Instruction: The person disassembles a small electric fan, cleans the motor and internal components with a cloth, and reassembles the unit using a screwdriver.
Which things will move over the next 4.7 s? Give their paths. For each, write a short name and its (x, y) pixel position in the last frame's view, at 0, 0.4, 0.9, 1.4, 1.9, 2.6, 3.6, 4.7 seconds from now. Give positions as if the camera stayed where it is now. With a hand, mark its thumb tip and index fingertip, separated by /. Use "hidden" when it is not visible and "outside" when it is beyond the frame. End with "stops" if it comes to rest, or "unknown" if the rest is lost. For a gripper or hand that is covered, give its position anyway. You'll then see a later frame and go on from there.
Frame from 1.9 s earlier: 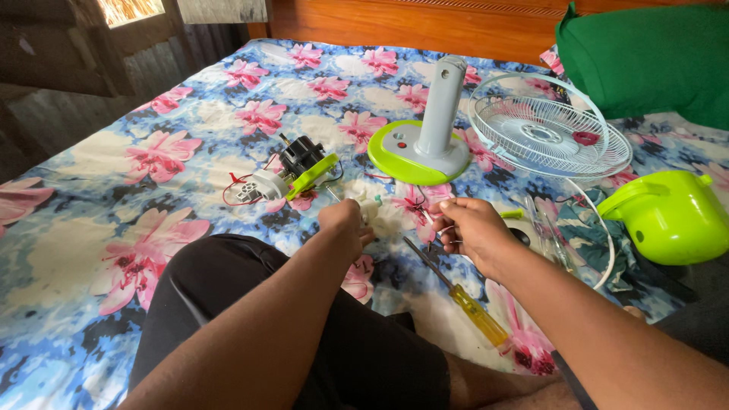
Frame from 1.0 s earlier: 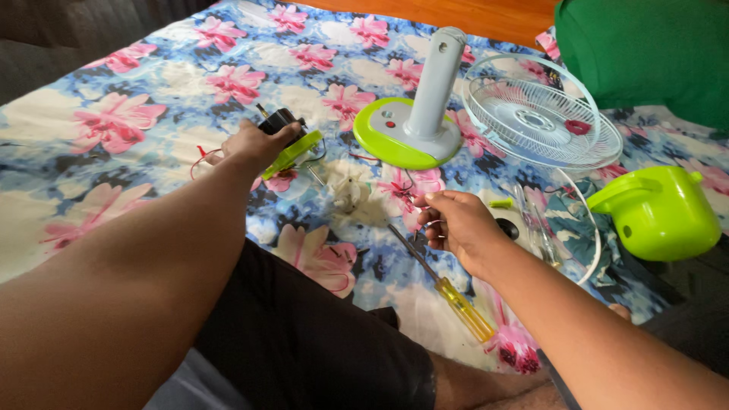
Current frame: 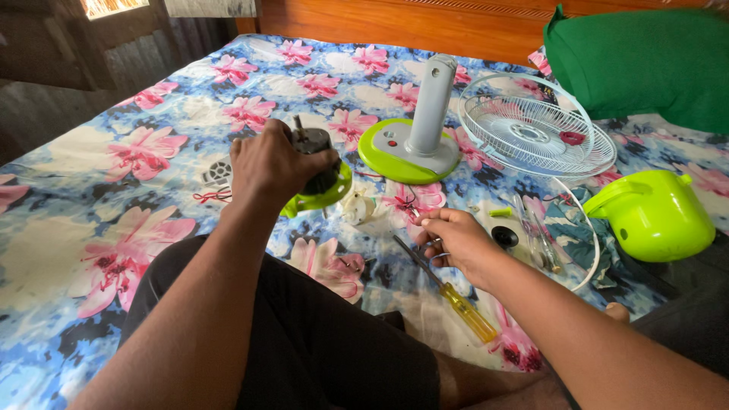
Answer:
black fan motor with green plate: (310, 173) (379, 219) (393, 224) (395, 223) (394, 224) (395, 224) (395, 221) (349, 215)
white power cable: (595, 264) (581, 278) (574, 278) (576, 277) (573, 278) (566, 282) (532, 299) (532, 299)
left hand: (337, 160)/(289, 148) (407, 223)/(366, 187) (420, 237)/(384, 193) (421, 237)/(381, 194) (421, 236)/(383, 194) (425, 233)/(383, 190) (423, 232)/(380, 187) (369, 187)/(316, 173)
right hand: (425, 223)/(418, 225) (430, 190)/(424, 190) (418, 191)/(410, 179) (420, 193)/(415, 185) (419, 192)/(414, 183) (413, 194)/(412, 186) (445, 176)/(440, 159) (563, 192)/(594, 152)

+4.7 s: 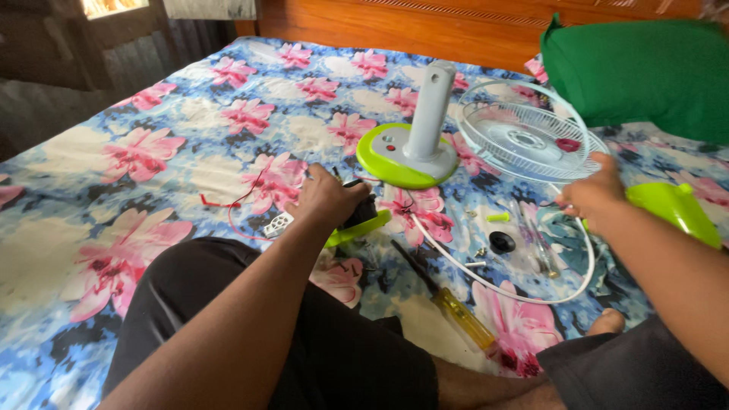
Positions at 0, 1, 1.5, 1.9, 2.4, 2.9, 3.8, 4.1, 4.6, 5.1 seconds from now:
black fan motor with green plate: (347, 216) (331, 215) stops
white power cable: (558, 301) (585, 303) (536, 295) (556, 318) (536, 313) stops
teal and white striped cloth: (579, 241) (520, 154) (451, 214) (432, 225) (475, 279) (467, 284) (449, 291) (451, 293) (446, 295) (441, 301)
left hand: (368, 189)/(315, 175) (488, 192)/(438, 147) (437, 177)/(463, 176) (427, 180)/(451, 174) (472, 305)/(497, 294) (471, 195)/(466, 202) (446, 172)/(448, 167) (451, 181)/(451, 186) (441, 190)/(448, 186) (395, 165)/(432, 180)
right hand: (559, 195)/(590, 156) (596, 110)/(596, 40) (529, 163)/(507, 120) (546, 158)/(535, 138) (521, 165)/(502, 170) (516, 168)/(525, 129) (451, 200)/(458, 147) (454, 209)/(444, 214) (458, 198)/(456, 199) (460, 207)/(446, 163)

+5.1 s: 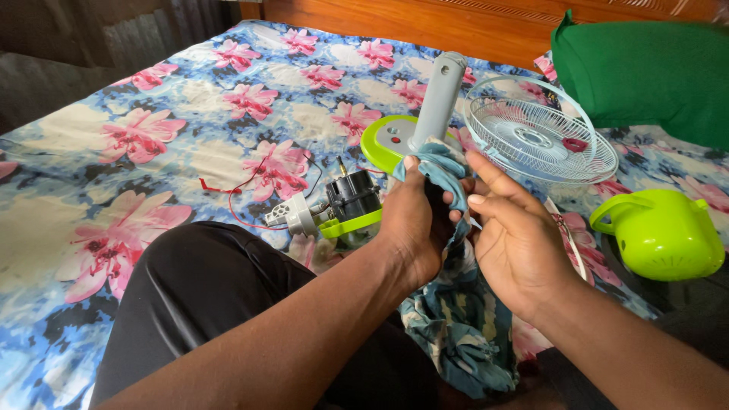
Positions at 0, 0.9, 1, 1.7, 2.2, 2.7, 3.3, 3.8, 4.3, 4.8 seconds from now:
teal and white striped cloth: (458, 296) (447, 293) (447, 294) (443, 278) (457, 271) (495, 259) (475, 278) (476, 285) stops
left hand: (410, 154)/(447, 172) (403, 147)/(442, 170) (404, 140)/(442, 172) (417, 129)/(433, 168) (456, 166)/(458, 166) (439, 166)/(445, 179) (472, 182)/(483, 188) (487, 180)/(482, 196) (465, 176)/(471, 184) (478, 178)/(473, 193)
right hand: (477, 201)/(464, 155) (500, 182)/(443, 161) (497, 188)/(447, 163) (496, 183)/(471, 170) (473, 208)/(462, 204) (572, 170)/(571, 161) (511, 174)/(496, 178) (498, 180)/(488, 185) (493, 183)/(487, 184) (481, 189)/(478, 187)

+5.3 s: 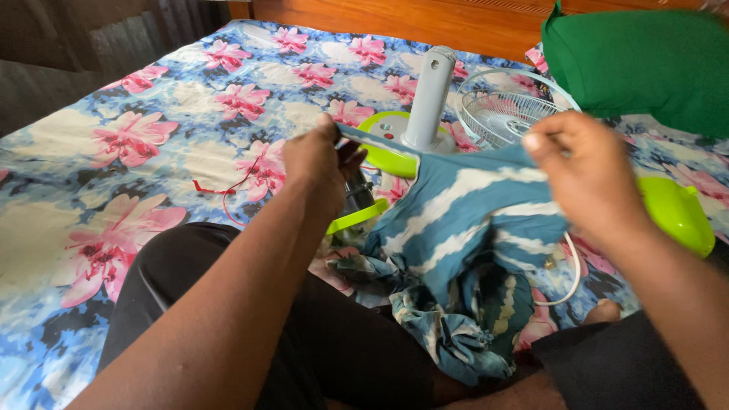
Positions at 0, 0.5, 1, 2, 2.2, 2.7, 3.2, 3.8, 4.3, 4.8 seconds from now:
teal and white striped cloth: (467, 251) (476, 273) (459, 297) (480, 272) (492, 260) (495, 286) (479, 284) (482, 287) (489, 285) (486, 273)
thin teal cloth strip: (376, 141) (378, 165) (387, 169) (461, 186) (451, 169) (431, 189) (439, 187) (463, 197) (485, 206) (466, 206)
left hand: (325, 115)/(340, 127) (313, 112)/(329, 126) (318, 98)/(330, 111) (466, 172)/(439, 189) (448, 165)/(430, 179) (430, 158)/(419, 173) (431, 170)/(429, 187) (498, 190)/(481, 227) (472, 206)/(471, 217) (457, 176)/(462, 195)
right hand: (526, 140)/(529, 136) (567, 202)/(567, 196) (429, 247)/(426, 239) (491, 181)/(485, 190) (526, 160)/(518, 169) (474, 225)/(474, 213) (491, 175)/(490, 190) (488, 187)/(490, 205) (489, 192)/(488, 203) (472, 181)/(464, 187)

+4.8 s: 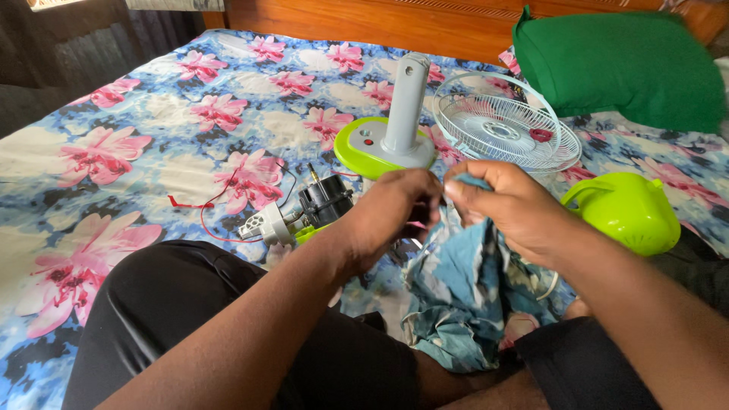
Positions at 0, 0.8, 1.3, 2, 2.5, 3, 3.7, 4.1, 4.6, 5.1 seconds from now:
teal and white striped cloth: (465, 279) (453, 298) (445, 308) (437, 311) (452, 301) (448, 296) (447, 326) hidden (474, 298) (518, 262)
thin teal cloth strip: (442, 213) (412, 215) (435, 196) (442, 208) (384, 254) (432, 192) (449, 189) (397, 200) (346, 211) (350, 193)
left hand: (432, 183)/(438, 201) (421, 185)/(433, 197) (430, 179)/(435, 200) (439, 212)/(427, 230) (427, 179)/(426, 198) (421, 177)/(421, 194) (436, 178)/(416, 206) (371, 133)/(363, 165) (289, 120)/(290, 148) (293, 131)/(298, 149)
right hand: (446, 187)/(440, 193) (447, 191)/(443, 200) (460, 180)/(452, 192) (448, 214)/(441, 212) (442, 184)/(442, 179) (450, 192)/(449, 201) (465, 175)/(494, 204) (377, 245)/(403, 270) (459, 273)/(461, 276) (493, 201)/(486, 173)

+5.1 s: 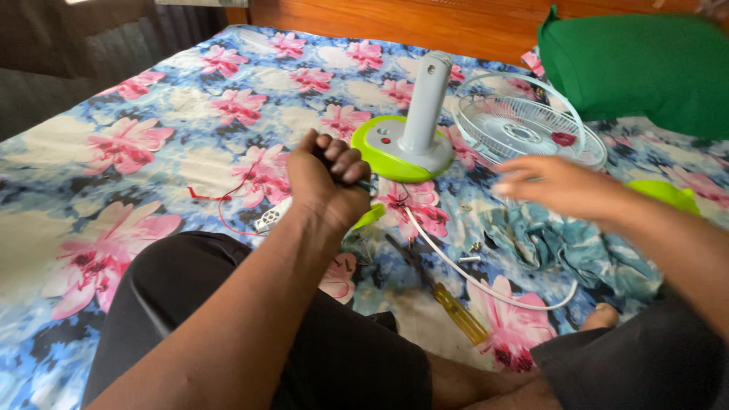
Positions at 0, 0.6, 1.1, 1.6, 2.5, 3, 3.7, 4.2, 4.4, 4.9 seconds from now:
black fan motor with green plate: (355, 210) (355, 210) (355, 210) (355, 210) (355, 210) (353, 209) (406, 223) (399, 235) stops
thin teal cloth strip: (370, 190) (494, 172) (472, 208) (448, 193) (451, 193) (467, 198) (465, 195) (437, 194) (425, 195) (426, 195)
left hand: (317, 127)/(321, 145) (436, 194)/(449, 206) (454, 181)/(456, 191) (434, 180)/(433, 196) (396, 159)/(402, 160) (357, 165)/(317, 189) (424, 212)/(389, 178) (434, 229)/(406, 157) (438, 231)/(416, 172) (410, 183)/(396, 187)
right hand: (512, 204)/(506, 176) (518, 138)/(511, 153) (470, 193)/(461, 207) (464, 192)/(453, 200) (461, 195)/(463, 204) (465, 190)/(463, 205) (467, 194)/(459, 198) (444, 193)/(440, 194) (433, 196)/(425, 199) (433, 190)/(427, 197)

